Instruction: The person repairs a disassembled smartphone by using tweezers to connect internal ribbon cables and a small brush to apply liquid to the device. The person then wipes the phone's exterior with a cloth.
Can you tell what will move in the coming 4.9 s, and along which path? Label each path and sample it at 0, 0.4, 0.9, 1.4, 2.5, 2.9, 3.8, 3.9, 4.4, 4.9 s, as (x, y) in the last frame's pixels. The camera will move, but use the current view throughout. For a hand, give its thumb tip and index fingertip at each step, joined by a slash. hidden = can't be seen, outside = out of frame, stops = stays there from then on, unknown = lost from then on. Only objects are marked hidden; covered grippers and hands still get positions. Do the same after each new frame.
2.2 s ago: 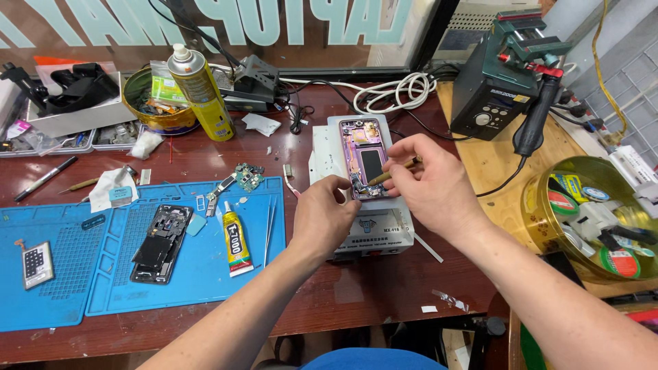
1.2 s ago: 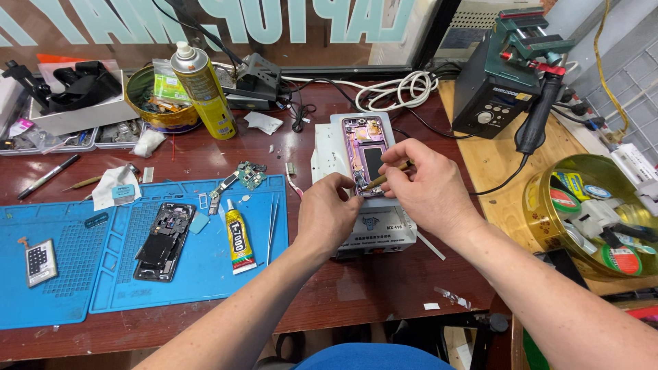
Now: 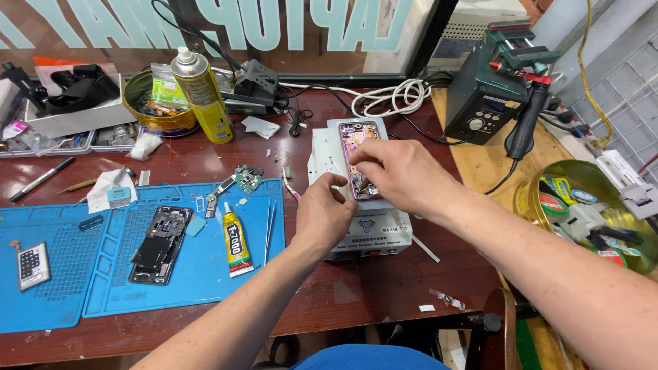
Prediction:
purple smartphone frame with black screen: (363, 160) (361, 156) (364, 156) (364, 158) (368, 153) (368, 153) (368, 156) (367, 156) (375, 159) (379, 156)
small brass screwdriver: hidden hidden (359, 161) (371, 156) (420, 111) (421, 105) hidden hidden hidden hidden
left hand: (354, 204)/(344, 184) (358, 200)/(348, 191) (358, 200)/(350, 194) (359, 199)/(350, 193) (319, 133)/(320, 129) (320, 135)/(323, 131) (361, 198)/(350, 170) (364, 197)/(351, 172) (364, 198)/(350, 171) (360, 184)/(350, 177)
right hand: (364, 173)/(353, 161) (361, 165)/(348, 159) (366, 173)/(349, 162) (373, 172)/(357, 159) (417, 139)/(420, 122) (423, 134)/(430, 114) (382, 189)/(387, 187) (381, 188)/(387, 187) (386, 184)/(392, 182) (393, 183)/(399, 182)

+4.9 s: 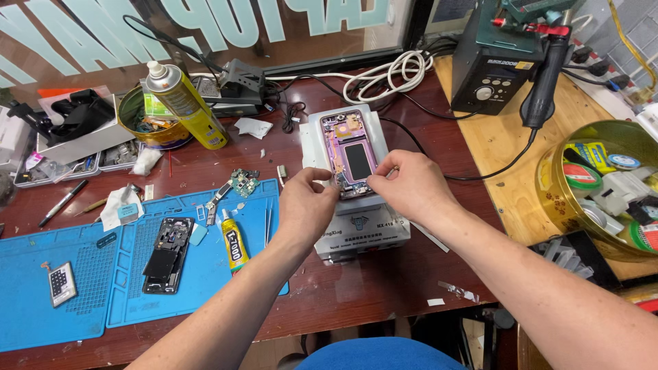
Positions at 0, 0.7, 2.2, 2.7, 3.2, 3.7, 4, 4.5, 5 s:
metal tweezers: (267, 224) hidden (263, 224) (334, 183) (362, 190) (355, 189) (354, 192) stops
left hand: (337, 185)/(329, 177) (338, 186)/(332, 180) (262, 232)/(257, 230) (349, 196)/(341, 199) (335, 184)/(327, 179) (337, 189)/(330, 181) stops
right hand: (372, 180)/(381, 178) (380, 173)/(390, 166) (422, 153)/(426, 154) (353, 215)/(344, 191) (375, 206)/(370, 199) (369, 205)/(362, 198) (362, 206)/(360, 213) (357, 212)/(348, 226) (359, 211)/(353, 218)

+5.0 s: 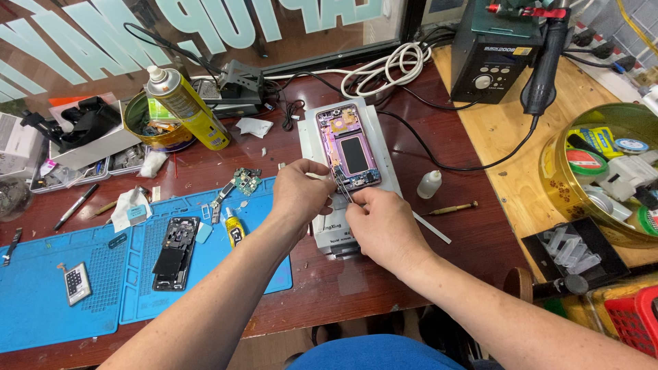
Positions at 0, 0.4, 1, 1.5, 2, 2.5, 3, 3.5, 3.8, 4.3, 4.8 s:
left hand: (335, 184)/(329, 176) (335, 184)/(329, 175) (336, 184)/(329, 176) (335, 186)/(329, 177) (330, 182)/(329, 176) (328, 179)/(328, 175) (335, 183)/(329, 177) (335, 180)/(328, 177) (336, 181)/(328, 178) (321, 184)/(330, 174) (330, 178)/(330, 179)
right hand: (351, 207)/(346, 214) (352, 202)/(347, 214) (351, 205)/(341, 221) (351, 206)/(343, 220) (346, 204)/(344, 204) (352, 204)/(349, 192) (350, 200)/(346, 190) (348, 199)/(337, 192) (348, 202)/(339, 191) (348, 200)/(344, 192) (350, 203)/(346, 192)

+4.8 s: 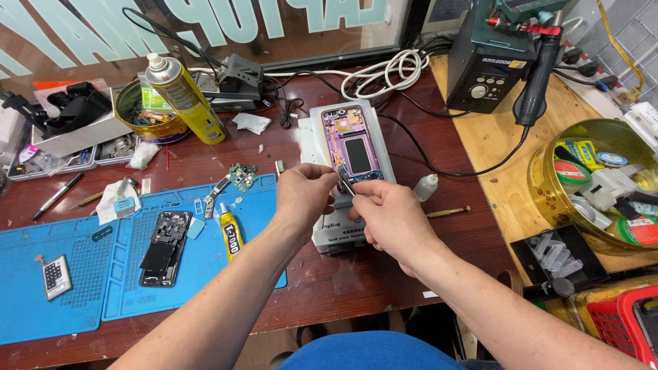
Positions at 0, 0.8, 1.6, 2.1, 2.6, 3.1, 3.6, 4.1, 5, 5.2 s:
metal tweezers: (347, 187) (349, 190) (401, 156) (347, 144) (315, 137) (317, 149) (312, 179) (337, 151) (260, 201) (255, 192)
small blue charging-port board with flex cables: (360, 179) (342, 181) (343, 178) (309, 158) (277, 162) (288, 171) (287, 171) (290, 168) (249, 192) (209, 188)
left hand: (335, 176)/(333, 178) (327, 173)/(331, 168) (323, 165)/(325, 156) (256, 132)/(286, 146) (251, 165)/(269, 168) (278, 184)/(280, 152) (279, 171)/(279, 149) (272, 166)/(279, 157) (247, 199)/(252, 203) (210, 198)/(208, 198)
right hand: (356, 201)/(351, 190) (354, 204)/(353, 178) (390, 175)/(388, 169) (333, 155)/(327, 145) (300, 160)/(297, 145) (302, 173)/(301, 163) (306, 189)/(306, 167) (309, 175)/(309, 172) (256, 211)/(256, 202) (250, 203)/(251, 190)

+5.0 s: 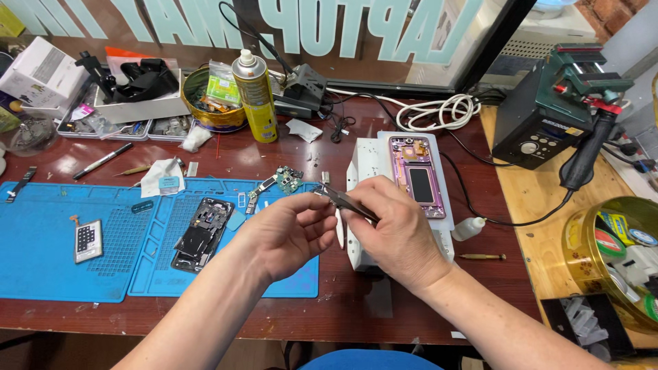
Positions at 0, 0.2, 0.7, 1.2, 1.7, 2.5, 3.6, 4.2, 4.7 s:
metal tweezers: (352, 205) (340, 192) (351, 179) (462, 217) (460, 190) (468, 158) (502, 231) (511, 233) (511, 233)
small blue charging-port board with flex cables: (325, 192) (273, 180) (237, 167) (245, 166) stops
left hand: (323, 199)/(325, 204) (271, 190)/(269, 189) (237, 171)/(235, 172) (237, 167)/(236, 172) (392, 213)/(384, 210) (400, 180)/(394, 173) (396, 182)/(388, 181) (398, 189)/(395, 184) (398, 194)/(394, 189)
right hand: (346, 213)/(348, 204) (339, 204)/(341, 192) (353, 201)/(356, 196) (468, 204)/(454, 207) (438, 208)/(439, 209) (437, 173)/(437, 178) (495, 241)/(494, 230) (493, 198)/(490, 196) (437, 196)/(441, 198)

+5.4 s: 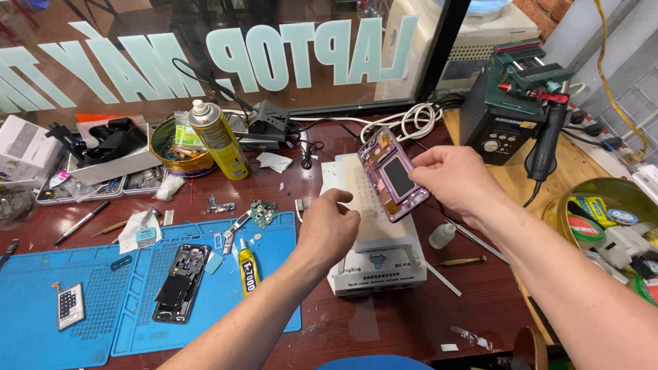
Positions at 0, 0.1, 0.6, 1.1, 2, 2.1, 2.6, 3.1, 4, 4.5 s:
purple smartphone frame with black screen: (393, 174) (398, 162) (373, 206) (372, 207) (366, 208) stops
thin dark pry card: (120, 263) (120, 263) (120, 263) (120, 263) (120, 263) (120, 263) (120, 263) (115, 263) (176, 209) hidden
left hand: (352, 213)/(347, 196) (348, 202)/(345, 192) (332, 189)/(336, 200) (326, 210)/(330, 210) (323, 230)/(327, 240) (315, 241)/(317, 249) (269, 276)/(236, 267) (158, 264)/(157, 259) (185, 220)/(185, 212) (351, 225)/(336, 188)
right hand: (413, 173)/(412, 170) (417, 171)/(416, 163) (383, 242)/(384, 226) (422, 206)/(419, 208) (403, 185)/(406, 184) (367, 204)/(370, 201) (330, 219)/(332, 219) (274, 213)/(278, 214) (247, 216)/(250, 202) (388, 199)/(382, 191)

